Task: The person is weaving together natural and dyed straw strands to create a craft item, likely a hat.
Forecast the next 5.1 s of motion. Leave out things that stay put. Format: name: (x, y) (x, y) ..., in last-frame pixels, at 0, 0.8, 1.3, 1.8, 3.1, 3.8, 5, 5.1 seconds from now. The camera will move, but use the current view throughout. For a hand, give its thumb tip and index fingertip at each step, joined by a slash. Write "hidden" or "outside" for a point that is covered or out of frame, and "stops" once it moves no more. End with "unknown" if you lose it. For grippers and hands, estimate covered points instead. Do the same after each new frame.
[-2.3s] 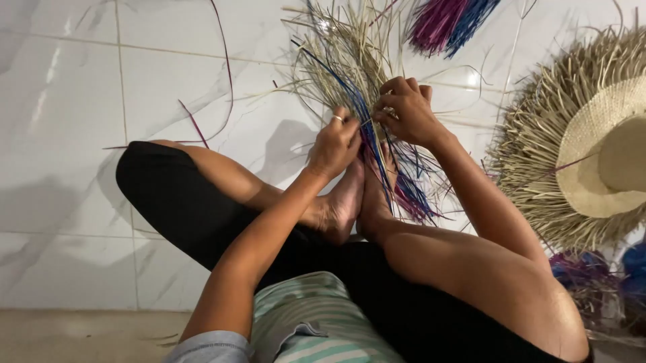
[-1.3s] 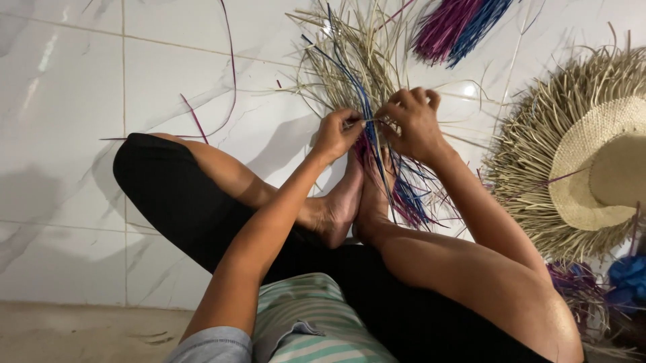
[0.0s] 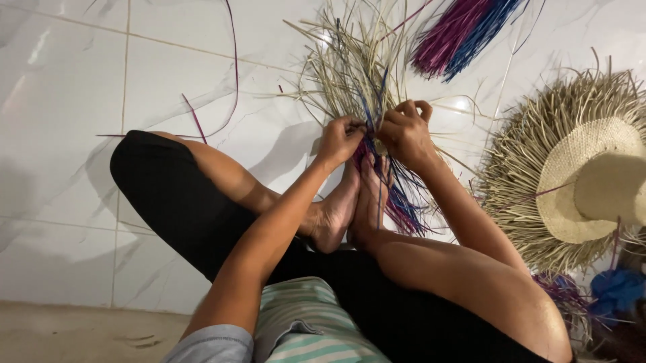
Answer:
left hand: (366, 130)/(366, 126) (371, 128)/(367, 125) (373, 129)/(369, 131) (372, 131)/(369, 134) (376, 130)/(360, 143) (375, 124)/(369, 133) (376, 135)/(371, 138) (375, 133)/(364, 140)
right hand: (371, 129)/(381, 133) (373, 136)/(376, 136) (379, 135)/(386, 137) (374, 113)/(378, 117) (382, 134)/(388, 135) (394, 96)/(389, 86) unknown

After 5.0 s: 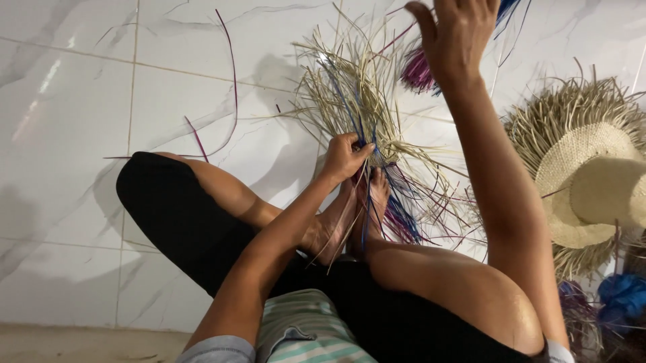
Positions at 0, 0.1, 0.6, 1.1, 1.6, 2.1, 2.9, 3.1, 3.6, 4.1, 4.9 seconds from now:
long magenta straw strand: (236, 88) (236, 88) (236, 88) (236, 88) (236, 88) (245, 95) (267, 113) (330, 129) (365, 137) (377, 146) (379, 144)
left hand: (372, 148)/(366, 151) (371, 146)/(360, 153) (357, 154)/(353, 150) (352, 152)/(347, 152) (276, 138)/(275, 128) (226, 139)/(226, 142) (290, 114)/(293, 104) (373, 143)/(373, 138) (340, 143)/(341, 139) (375, 145)/(358, 145) (376, 140)/(356, 147)

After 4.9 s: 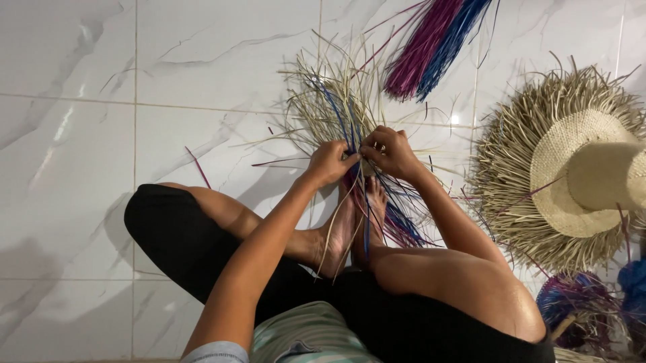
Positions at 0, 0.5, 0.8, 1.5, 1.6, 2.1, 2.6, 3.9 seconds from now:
right hand: (362, 151)/(366, 150) (358, 166)/(363, 169) (363, 166)/(364, 161) (365, 172)/(364, 168) (365, 166)/(363, 161) (372, 147)/(373, 145) (365, 180)/(368, 180) (373, 176)/(372, 174)

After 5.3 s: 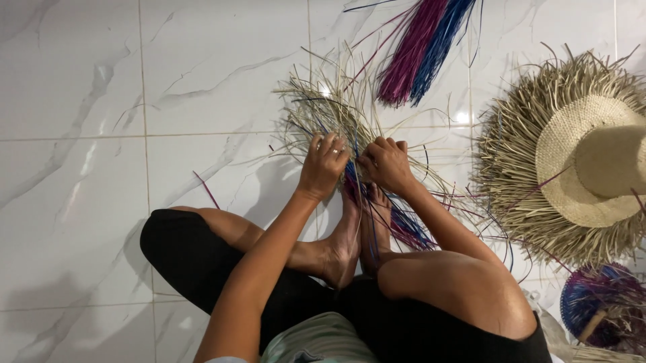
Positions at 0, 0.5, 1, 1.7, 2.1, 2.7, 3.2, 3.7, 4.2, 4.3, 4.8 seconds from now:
left hand: (345, 151)/(344, 155) (335, 171)/(333, 175) (342, 172)/(341, 169) (344, 167)/(346, 163) (343, 167)/(345, 164) (343, 167)/(342, 163) (341, 164)/(341, 159) (346, 164)/(345, 160) stops
right hand: (361, 161)/(368, 158) (350, 165)/(354, 159) (352, 166)/(355, 162) (354, 163)/(356, 154) (347, 165)/(354, 159) (342, 162)/(344, 164) (344, 162)/(352, 157) (347, 159)/(353, 157) (350, 164)/(357, 168) (352, 161)/(354, 163) (345, 152)/(351, 147)

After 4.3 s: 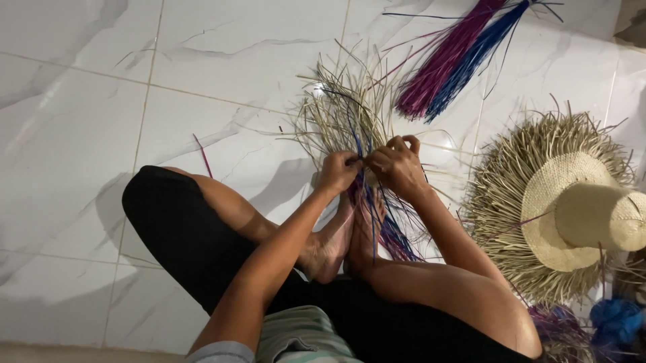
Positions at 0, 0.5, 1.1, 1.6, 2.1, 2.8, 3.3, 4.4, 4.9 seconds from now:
left hand: (363, 164)/(360, 160) (364, 160)/(360, 156) (365, 160)/(361, 160) (368, 162)/(363, 161) (366, 161)/(363, 164) (367, 159)/(363, 160) (368, 162)/(357, 166) (349, 162)/(346, 162) (368, 159)/(358, 162)
right hand: (370, 161)/(372, 163) (362, 151)/(369, 147) (371, 171)/(372, 172) (370, 160)/(374, 162) (372, 157)/(369, 157) (374, 175)/(372, 173) (381, 186)/(379, 185) (359, 161)/(364, 159) (371, 137)/(372, 138)

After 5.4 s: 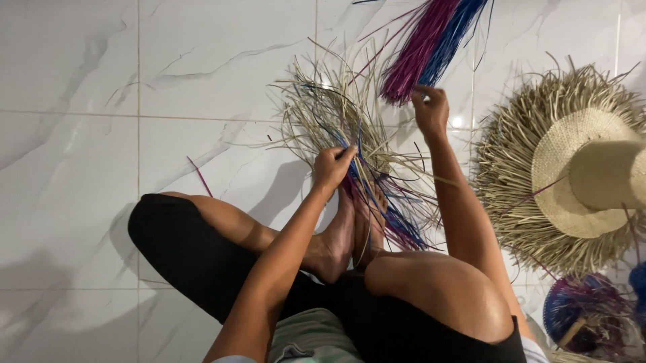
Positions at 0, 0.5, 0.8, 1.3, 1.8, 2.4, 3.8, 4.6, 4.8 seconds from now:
straw weaving with natural, blue and magenta strands: (353, 159) (353, 161) (353, 161) (355, 162) (358, 160) (371, 162) (360, 163) stops
left hand: (354, 150)/(349, 167) (343, 146)/(338, 150) (360, 155)/(360, 164) (344, 173)/(343, 172) (320, 165)/(320, 161) (385, 176)/(382, 170) (334, 175)/(335, 169) (333, 179)/(335, 173) (332, 180)/(333, 174)
right hand: (412, 96)/(414, 91) (409, 93)/(410, 88) (376, 168)/(374, 153) (351, 165)/(351, 165) (386, 120)/(387, 117) (389, 162)/(387, 166) (403, 91)/(404, 87) (388, 89)/(398, 94) (391, 89)/(400, 93)

